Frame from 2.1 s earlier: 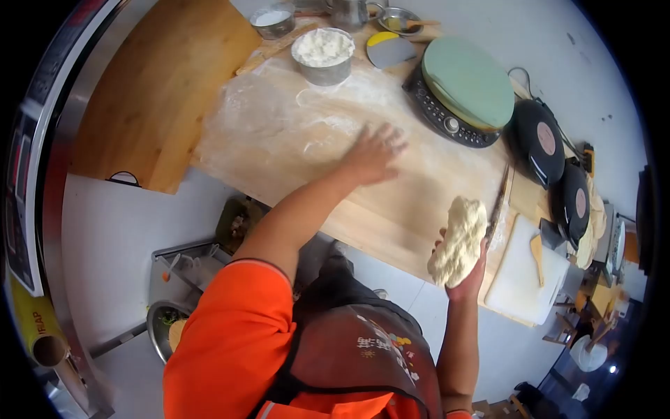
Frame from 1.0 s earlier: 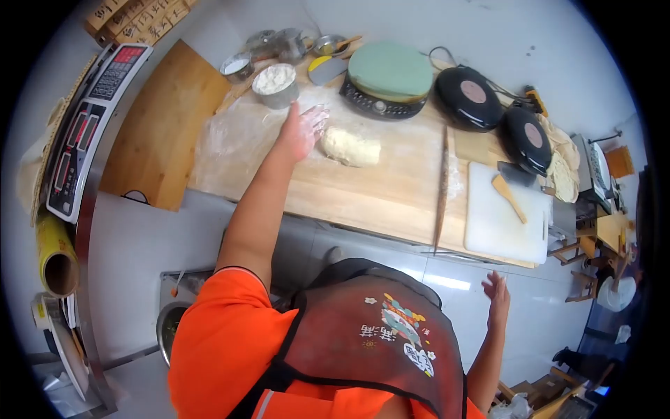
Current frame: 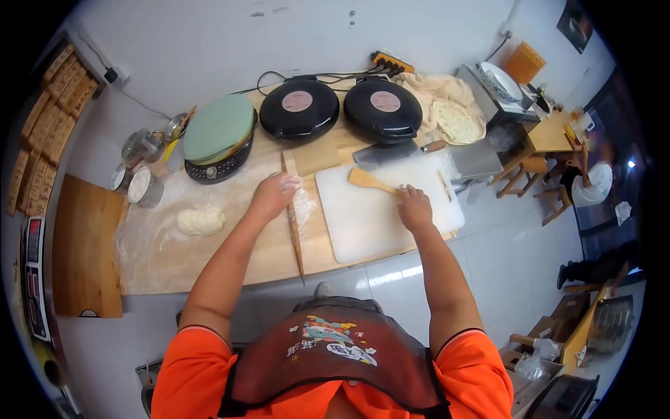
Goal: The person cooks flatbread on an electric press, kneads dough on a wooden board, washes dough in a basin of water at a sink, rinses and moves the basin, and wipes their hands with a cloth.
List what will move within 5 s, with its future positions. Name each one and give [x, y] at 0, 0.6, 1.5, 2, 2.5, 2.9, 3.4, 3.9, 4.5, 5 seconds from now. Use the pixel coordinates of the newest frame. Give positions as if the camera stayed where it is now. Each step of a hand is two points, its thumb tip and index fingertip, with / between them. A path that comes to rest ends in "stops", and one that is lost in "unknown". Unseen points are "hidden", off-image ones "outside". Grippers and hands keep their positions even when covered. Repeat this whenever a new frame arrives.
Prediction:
wooden spatula: [375, 183] [421, 184] [431, 101] [430, 110] [429, 105] [423, 109] [429, 116] [418, 125] [413, 101] [416, 107]
black electric press with hinged lid: [382, 108] [383, 108] [371, 53] [362, 48] [368, 46] stops
round pale flatbread: hidden hidden [391, 107] [391, 107] [391, 107] [391, 109] [382, 110] [381, 107] [390, 76] [381, 111]
left hand: [293, 187]/[293, 181] [396, 144]/[393, 136] [377, 16]/[369, 18] [357, 8]/[355, 8] [378, 42]/[376, 38] [395, 99]/[397, 94] [411, 122]/[404, 110] [406, 113]/[403, 107] [396, 79]/[395, 86] [377, 123]/[372, 121]
right hand: [401, 204]/[404, 185] [448, 198]/[449, 191] [444, 107]/[442, 104] [445, 107]/[443, 109] [443, 103]/[441, 102] [433, 99]/[431, 100] [450, 118]/[445, 117] [430, 127]/[429, 133] [421, 102]/[418, 94] [435, 122]/[431, 110]

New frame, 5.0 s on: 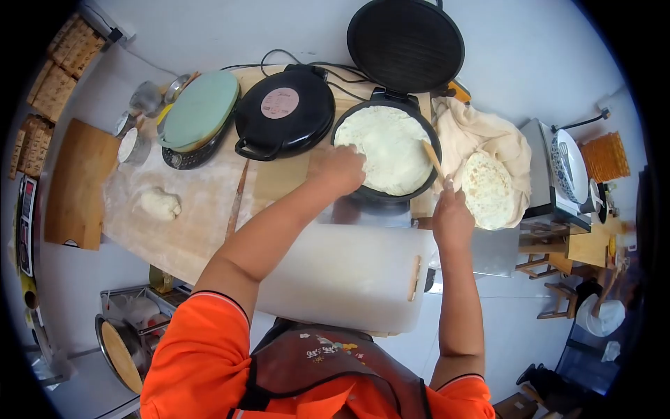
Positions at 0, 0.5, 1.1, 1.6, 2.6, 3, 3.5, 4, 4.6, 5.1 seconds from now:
wooden spatula: [434, 162] [426, 143] [411, 135] [376, 176] [409, 195] [375, 151] [375, 161] [358, 267] stops
black electric press with hinged lid: [405, 44] [405, 44] [405, 44] [405, 44] [405, 44] [405, 44] [404, 42] [412, 55] [392, 148] [392, 148]
cream cloth: [484, 149] [484, 149] [484, 149] [484, 149] [484, 149] [484, 149] [484, 149] [484, 149] [474, 147] [503, 140]
left hand: [361, 169]/[357, 162] [366, 178]/[362, 174] [322, 192]/[324, 181] [305, 198]/[307, 186] [349, 140]/[343, 141] [344, 23]/[337, 25] outside [408, 2]/[403, 8] [357, 193]/[367, 188] [500, 144]/[495, 137]
right hand: [446, 201]/[451, 179] [431, 172]/[432, 153] [419, 167]/[416, 144] [414, 201]/[388, 183] [444, 212]/[425, 199] [409, 173]/[390, 158] [406, 188]/[393, 170] [408, 273]/[411, 254] [491, 131]/[490, 128] [540, 119]/[537, 111]

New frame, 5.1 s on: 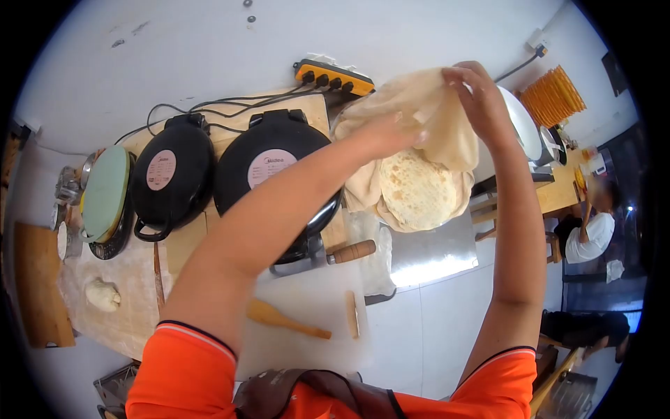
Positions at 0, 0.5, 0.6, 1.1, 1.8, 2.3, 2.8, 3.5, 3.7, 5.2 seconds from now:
cream cloth: [414, 126] [423, 131] [415, 122] [424, 172] [422, 185] [414, 185] stops
left hand: [412, 131]/[405, 124] [431, 56]/[430, 62] [412, 30]/[415, 36] [362, 212]/[352, 209] [374, 242]/[365, 234] [395, 244]/[399, 229] [323, 239]/[376, 246] [126, 408]/[120, 388] [110, 394]/[104, 374] [90, 315]/[89, 304]
right hand: [456, 83]/[449, 74] [426, 154]/[438, 156] [446, 134]/[449, 137] [488, 218]/[489, 211] [467, 248]/[467, 233] [436, 244]/[443, 228] [458, 299]/[461, 285] [217, 411]/[216, 397] [152, 404]/[148, 391] [104, 295]/[107, 290]

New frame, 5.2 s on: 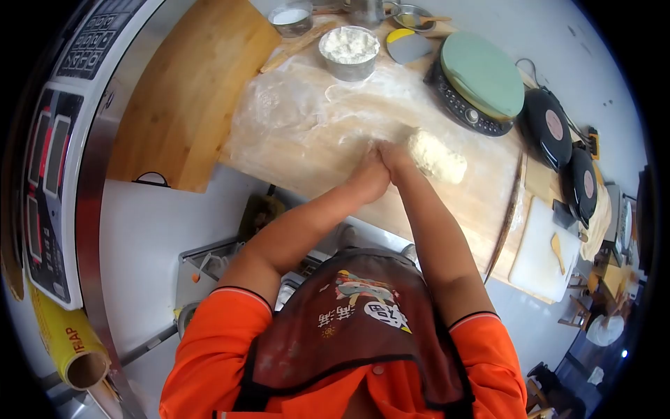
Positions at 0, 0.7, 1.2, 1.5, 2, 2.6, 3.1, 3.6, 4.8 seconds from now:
lump of dough: [437, 157] [437, 157] [429, 152] [427, 141] [389, 184] [397, 151] [394, 192] [394, 157] [394, 157]
left hand: [387, 166]/[393, 151] [365, 130]/[384, 130] [374, 140]/[366, 127] [392, 162]/[387, 137] [387, 192]/[391, 163] [403, 124]/[394, 121] [396, 198]/[399, 175] [370, 94]/[380, 95] [455, 150]/[452, 153]
right hand: [373, 148]/[376, 145] [375, 134]/[374, 132] [421, 166]/[432, 128] [422, 142]/[437, 115] [394, 199]/[404, 171] [414, 121]/[414, 126] [395, 206]/[408, 178] [430, 132]/[428, 125] [457, 180]/[453, 176]

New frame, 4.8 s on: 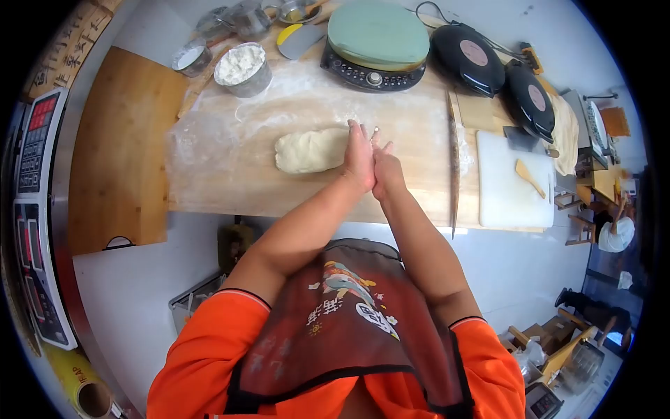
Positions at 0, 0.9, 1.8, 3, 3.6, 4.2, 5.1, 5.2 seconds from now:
lump of dough: [313, 150] [313, 150] [328, 150] [376, 153] [378, 147] [353, 150] [348, 156] [351, 155]
left hand: [349, 118]/[359, 122] [392, 188]/[414, 150] [324, 165]/[325, 134] [377, 142]/[377, 121] [380, 129]/[378, 114] [336, 129]/[318, 106] [325, 138]/[336, 116] [302, 126]/[303, 104]
right hand: [374, 146]/[372, 144] [395, 130]/[383, 132] [343, 163]/[348, 128] [387, 137]/[392, 124] [387, 131]/[388, 113] [363, 145]/[365, 119] [369, 166]/[371, 140] [383, 151]/[392, 130]

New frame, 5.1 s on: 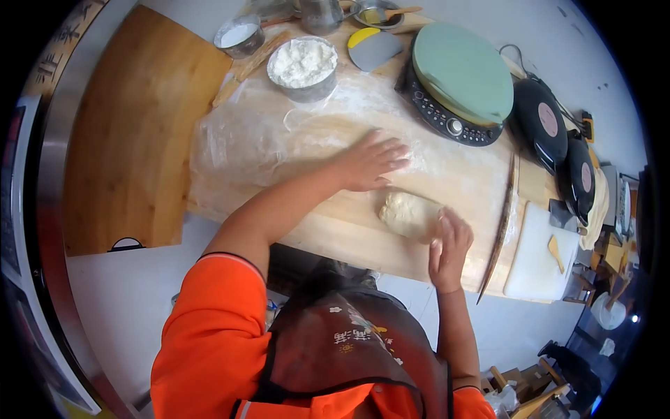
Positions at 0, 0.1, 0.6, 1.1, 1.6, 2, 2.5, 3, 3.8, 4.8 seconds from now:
lump of dough: [412, 215] [415, 215] [428, 189] [408, 169] [384, 193] [398, 164] [384, 260] [420, 215] [400, 169] [378, 192]
clear plastic wrap: [237, 145] [237, 145] [237, 145] [237, 145] [237, 145] [236, 144] [282, 117] [391, 223] [381, 185] [375, 184]
left hand: [389, 182]/[407, 160] [365, 159]/[371, 133] [401, 193]/[424, 159] [407, 153]/[402, 137] [271, 168]/[249, 142] [204, 154]/[201, 155] [334, 118]/[342, 120] [432, 297]/[428, 293] [343, 176]/[339, 178] [356, 197]/[358, 190]
right hand: [435, 238]/[444, 211] [450, 220]/[465, 201] [442, 204]/[461, 183] [425, 156]/[428, 145] [396, 222]/[404, 175] [405, 182]/[414, 147] [409, 235]/[355, 246] [450, 206]/[418, 190] [424, 185]/[444, 186] [387, 186]/[377, 196]

